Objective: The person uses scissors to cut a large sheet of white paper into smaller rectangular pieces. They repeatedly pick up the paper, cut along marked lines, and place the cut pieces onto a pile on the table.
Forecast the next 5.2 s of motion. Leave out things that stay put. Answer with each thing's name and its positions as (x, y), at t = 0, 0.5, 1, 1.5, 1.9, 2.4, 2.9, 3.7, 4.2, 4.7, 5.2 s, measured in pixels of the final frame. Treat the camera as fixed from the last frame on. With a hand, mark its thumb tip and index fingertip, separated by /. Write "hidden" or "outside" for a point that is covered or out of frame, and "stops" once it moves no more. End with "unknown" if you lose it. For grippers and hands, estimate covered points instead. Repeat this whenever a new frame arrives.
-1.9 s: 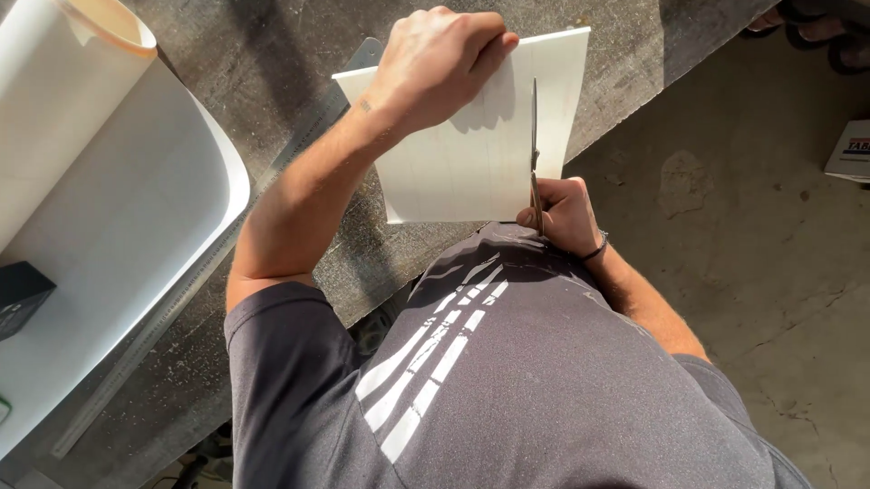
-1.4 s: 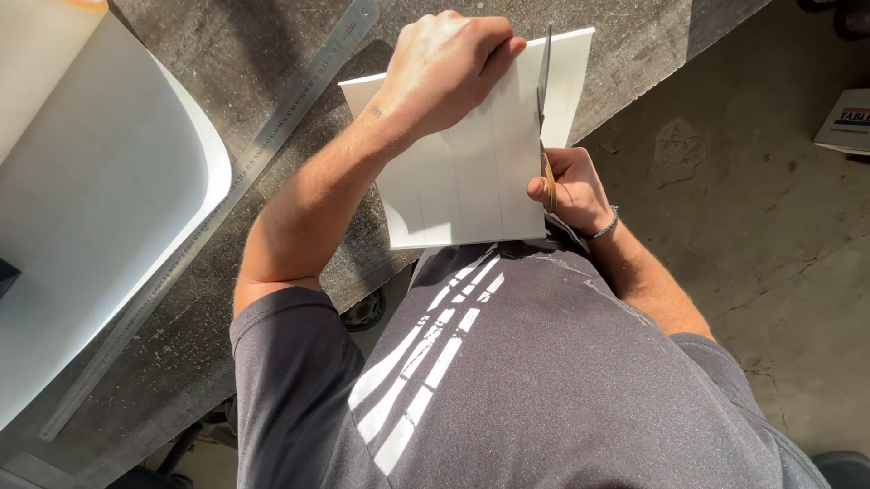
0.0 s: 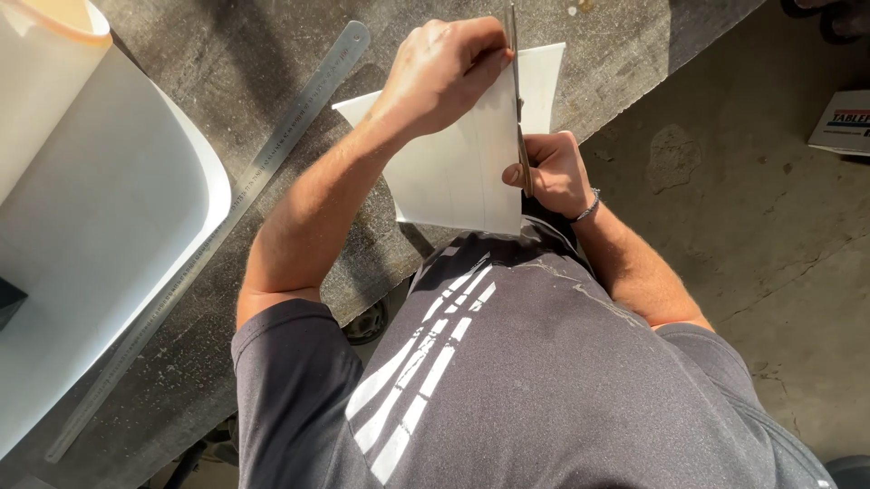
scissors with gold handles: (519, 111) (590, 7) (587, 90) (645, 18) (562, 92) (644, 62) (708, 69) (577, 126) (538, 113) stops
white paper sheet with marked lines: (455, 152) (407, 167) (415, 181) (452, 175) (453, 149) (492, 126) (577, 46) outside (476, 10) (483, 23) (483, 25)
white paper strip: (540, 90) (619, 40) (746, 11) outside outside outside outside hidden hidden hidden hidden
left hand: (506, 58)/(495, 65) (447, 82)/(440, 79) (428, 96)/(430, 81) (482, 101)/(488, 85) (462, 71)/(467, 51) (473, 200)/(491, 189) (514, 202)/(528, 164) (478, 62)/(506, 66) (495, 69)/(522, 76) (497, 77)/(514, 78) (496, 77)/(512, 77)
right hand: (501, 174)/(515, 177) (545, 73)/(541, 58) (537, 127)/(557, 84) (569, 114)/(582, 56) (519, 164)/(522, 145) (575, 134)/(570, 137) (625, 122)/(623, 130) (547, 200)/(531, 181) (516, 194)/(514, 179) (521, 188)/(513, 170) (519, 190)/(514, 170)

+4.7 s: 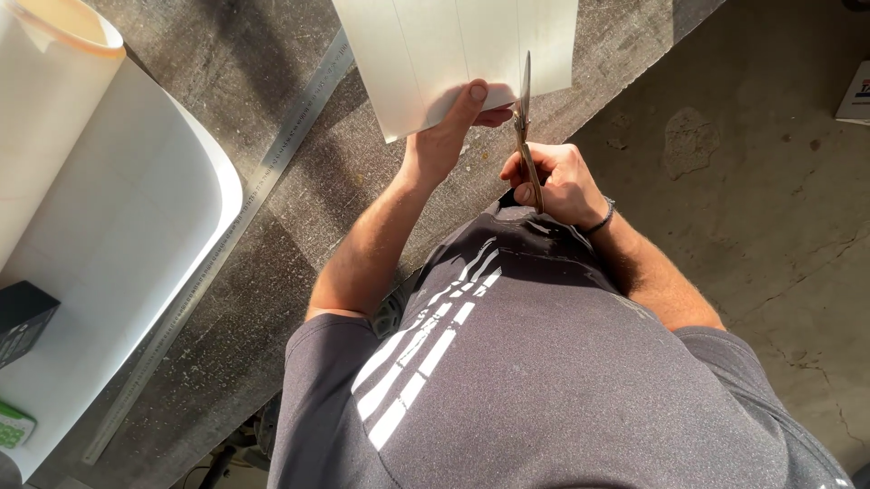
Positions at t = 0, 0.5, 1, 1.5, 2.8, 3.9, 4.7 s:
scissors with gold handles: (522, 125) (522, 125) (524, 132) (527, 130) (526, 136) (541, 117) (535, 115)
white paper sheet with marked lines: (459, 48) (460, 49) (462, 51) (467, 48) (463, 46) (475, 65) (465, 72)
left hand: (477, 94)/(496, 94) (476, 94)/(494, 93) (481, 100)/(501, 97) (484, 101)/(505, 95) (486, 103)/(509, 113) (511, 138)/(523, 145) (501, 138)/(517, 156)
right hand: (516, 196)/(507, 179) (515, 198)/(507, 179) (514, 205)/(512, 191) (508, 202)/(517, 193) (509, 198)/(515, 199) (517, 180)/(517, 182) (514, 181)/(521, 184)

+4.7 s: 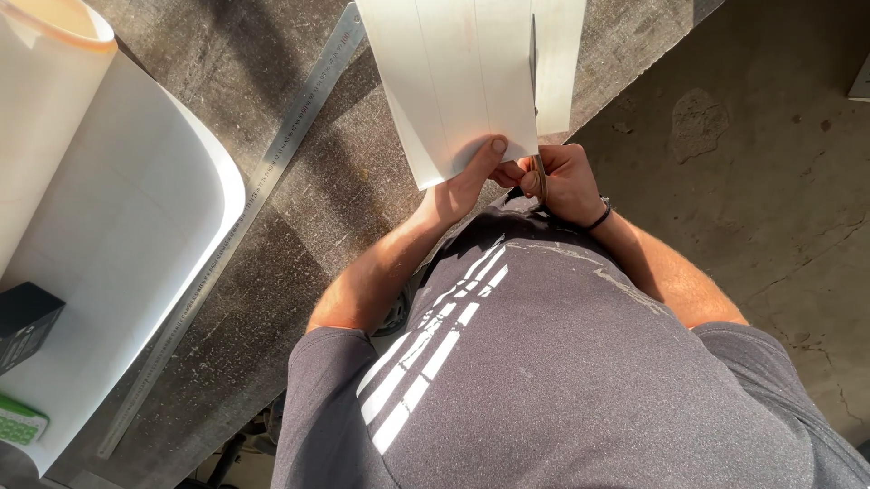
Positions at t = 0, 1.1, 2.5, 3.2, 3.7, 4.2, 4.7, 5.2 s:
scissors with gold handles: (536, 114) (530, 113) (528, 108) (525, 101) (517, 114) (507, 122) (502, 109) (503, 94)
white paper sheet with marked lines: (465, 71) (459, 84) (454, 105) (452, 100) (464, 112) (444, 139) (438, 153) (416, 169)
left hand: (503, 138)/(518, 156) (504, 160)/(500, 205) (494, 178)/(500, 215) (494, 173)/(490, 214) (416, 145)/(425, 133) (464, 38)/(457, 45) (469, 49)/(459, 56) (441, 57)/(432, 64)
right hand: (516, 181)/(522, 184) (526, 156)/(542, 178) (509, 163)/(537, 180) (506, 159)/(529, 180) (505, 177)/(524, 185) (496, 185)/(514, 187) (494, 171)/(505, 177) (495, 162)/(501, 162)

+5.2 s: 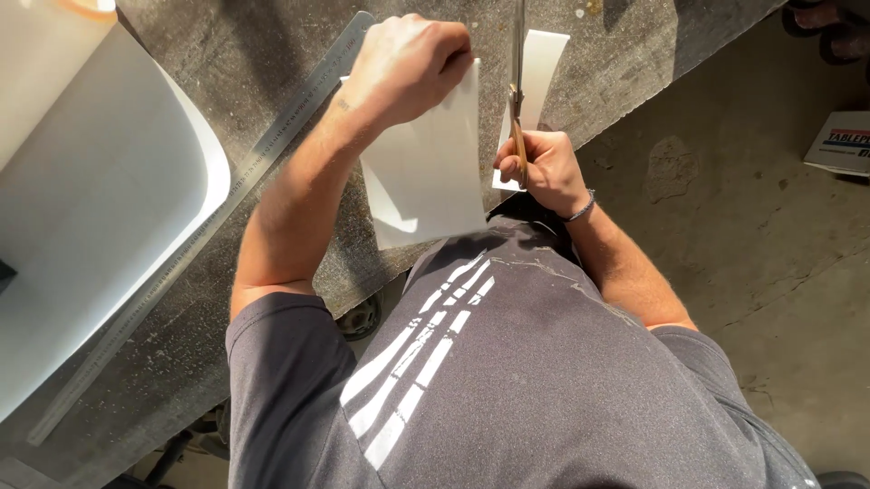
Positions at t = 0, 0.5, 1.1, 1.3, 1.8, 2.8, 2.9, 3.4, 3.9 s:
scissors with gold handles: (515, 98) (665, 40) (791, 116) (859, 109) (868, 40) (552, 71) (543, 62) (501, 99) (665, 115)
white paper sheet with marked lines: (421, 160) (383, 117) (383, 117) (383, 117) (383, 117) (398, 136) (400, 135) (416, 194) (504, 125)
white paper strip: (533, 98) (529, 98) outside outside hidden hidden hidden hidden hidden
left hand: (461, 51)/(451, 56) (526, 69)/(550, 3) outside outside outside (416, 143)/(338, 93) (419, 143)/(354, 80) (404, 144)/(406, 90) (453, 172)/(468, 137)
right hand: (497, 164)/(502, 164) (614, 103)/(586, 106) (738, 146)/(694, 135) (810, 128)/(760, 125) (827, 79)/(776, 83) (531, 140)/(520, 123) (506, 136)/(505, 97) (464, 154)/(473, 145) (573, 141)/(580, 147)

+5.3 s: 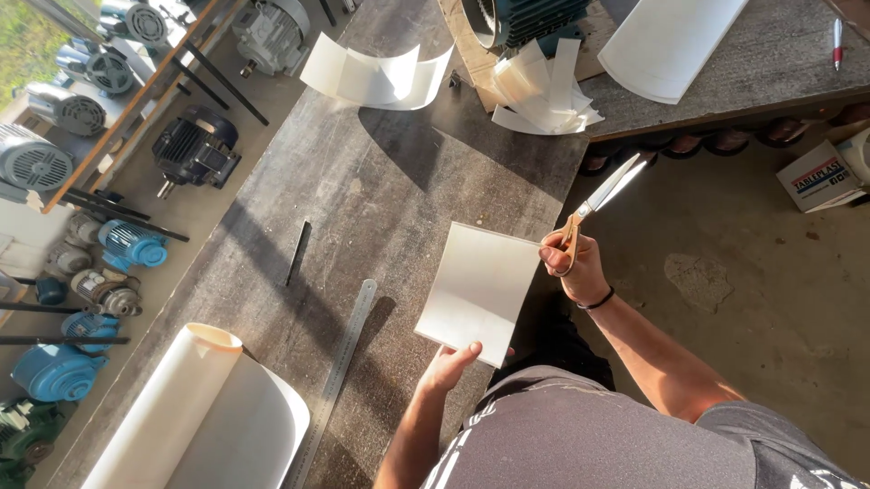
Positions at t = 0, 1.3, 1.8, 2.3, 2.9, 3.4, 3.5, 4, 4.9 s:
scissors with gold handles: (582, 212) (469, 308) (469, 312) (471, 314) (473, 318) stops
white paper sheet with marked lines: (480, 291) (450, 280) (424, 277) (427, 281) stops
left hand: (491, 343)/(495, 327) (436, 306)/(457, 322) (439, 298)/(454, 305) (444, 300)/(453, 304) stops
right hand: (539, 250)/(545, 248) (474, 355)/(483, 352) (479, 357)/(484, 351) (484, 360)/(484, 350) (487, 364)/(483, 356) (486, 367)/(484, 355) (487, 367)/(484, 356) (483, 371)/(488, 358) (486, 369)/(490, 361)

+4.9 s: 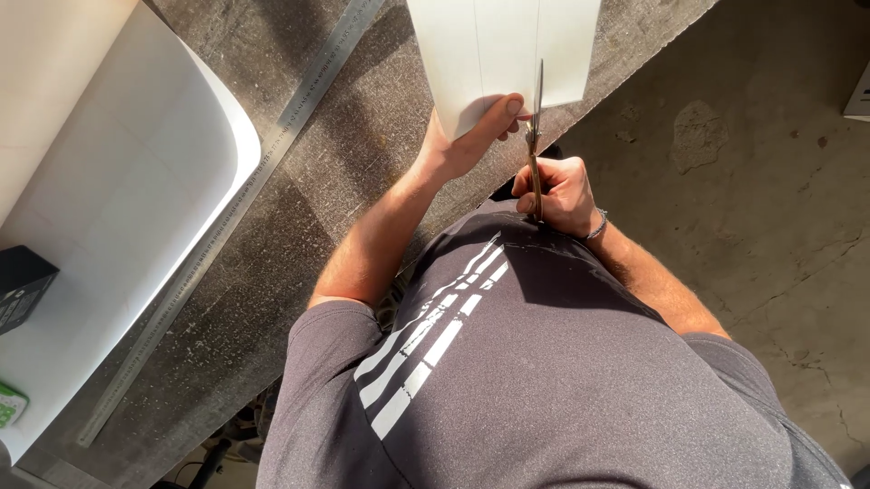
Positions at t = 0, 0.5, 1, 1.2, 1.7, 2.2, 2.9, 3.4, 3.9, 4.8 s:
scissors with gold handles: (533, 136) (532, 137) (530, 139) (531, 141) (539, 130) (542, 128) (540, 124) (526, 132) (533, 117) (528, 117)
white paper sheet with marked lines: (503, 49) (506, 49) (502, 47) (493, 45) (502, 50) (508, 55) (497, 60) (478, 86) (487, 109) (481, 112)
left hand: (516, 106)/(521, 115) (513, 105)/(519, 116) (516, 100)/(524, 119) (514, 103)/(526, 120) (525, 120)/(532, 144) (528, 130)/(533, 151) (534, 154)/(532, 161) (446, 62)/(440, 84) (467, 94)/(452, 123) (464, 93)/(451, 123)
right hand: (513, 207)/(520, 195) (510, 202)/(521, 199) (507, 200)/(515, 200) (507, 199)/(518, 202) (510, 194)/(521, 195) (510, 181)/(524, 189) (512, 182)/(527, 192) (506, 195)/(519, 203) (526, 188)/(516, 176) (514, 181)/(510, 173)

